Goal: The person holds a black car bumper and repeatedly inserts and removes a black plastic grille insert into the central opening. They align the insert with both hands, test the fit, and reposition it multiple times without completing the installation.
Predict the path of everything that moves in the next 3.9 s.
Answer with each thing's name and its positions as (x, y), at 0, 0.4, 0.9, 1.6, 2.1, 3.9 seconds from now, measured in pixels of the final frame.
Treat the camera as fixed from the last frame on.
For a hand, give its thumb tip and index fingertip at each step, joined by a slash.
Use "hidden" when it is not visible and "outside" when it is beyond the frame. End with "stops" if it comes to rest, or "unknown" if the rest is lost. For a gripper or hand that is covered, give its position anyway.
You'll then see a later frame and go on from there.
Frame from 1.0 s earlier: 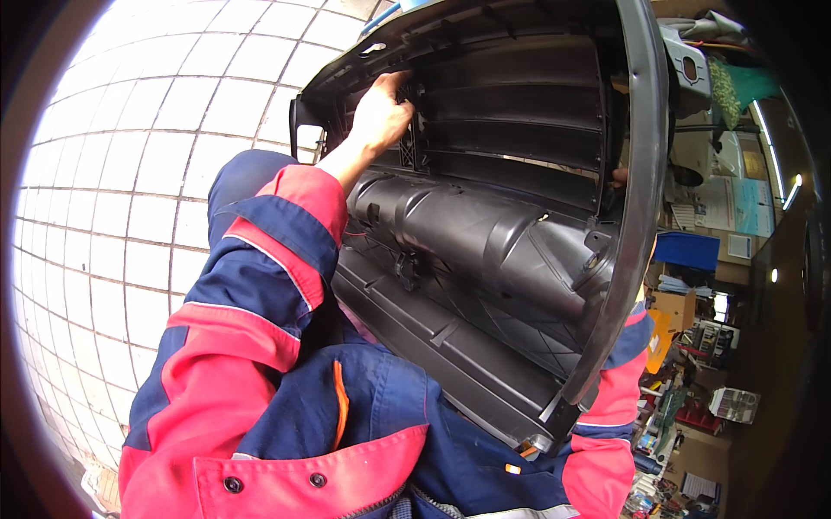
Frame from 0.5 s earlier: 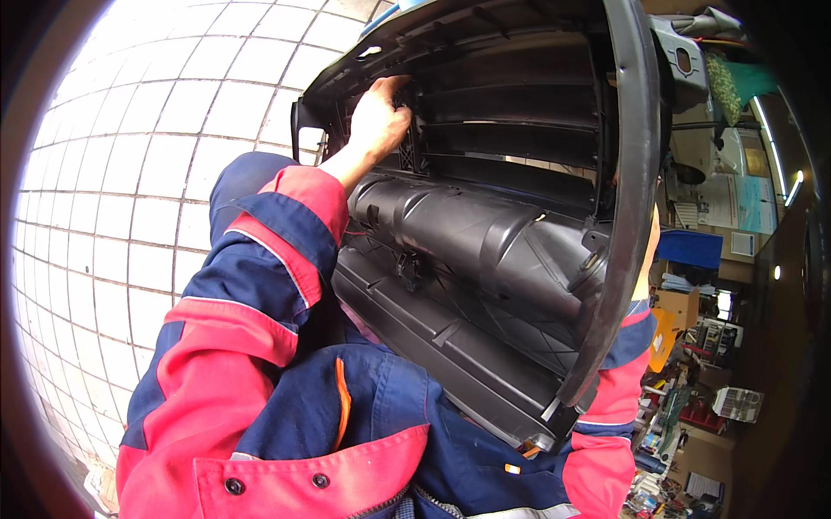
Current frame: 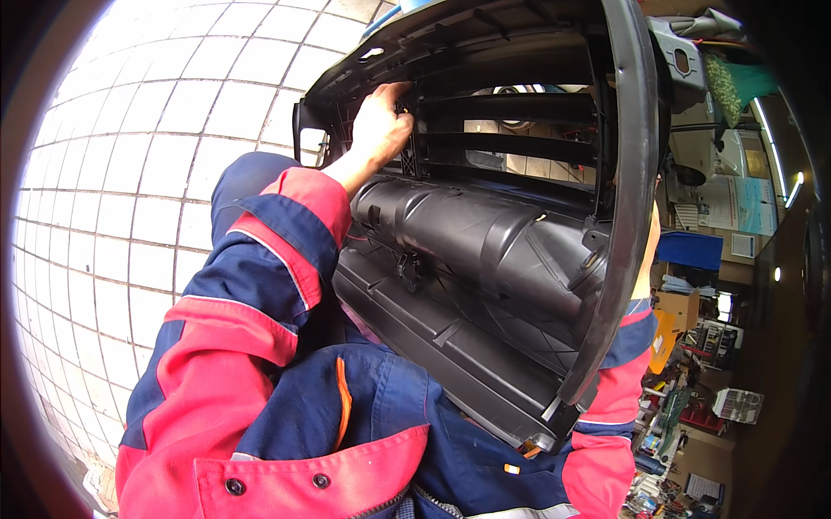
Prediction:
left hand: (403, 114)/(407, 83) (403, 120)/(407, 88) (409, 128)/(391, 94) (420, 128)/(392, 128) (419, 117)/(391, 116) (418, 167)/(398, 155)
right hand: (653, 176)/(617, 179) (656, 175)/(621, 180) (654, 182)/(616, 177) (653, 182)/(621, 169) (654, 185)/(619, 177) (624, 193)/(624, 173)

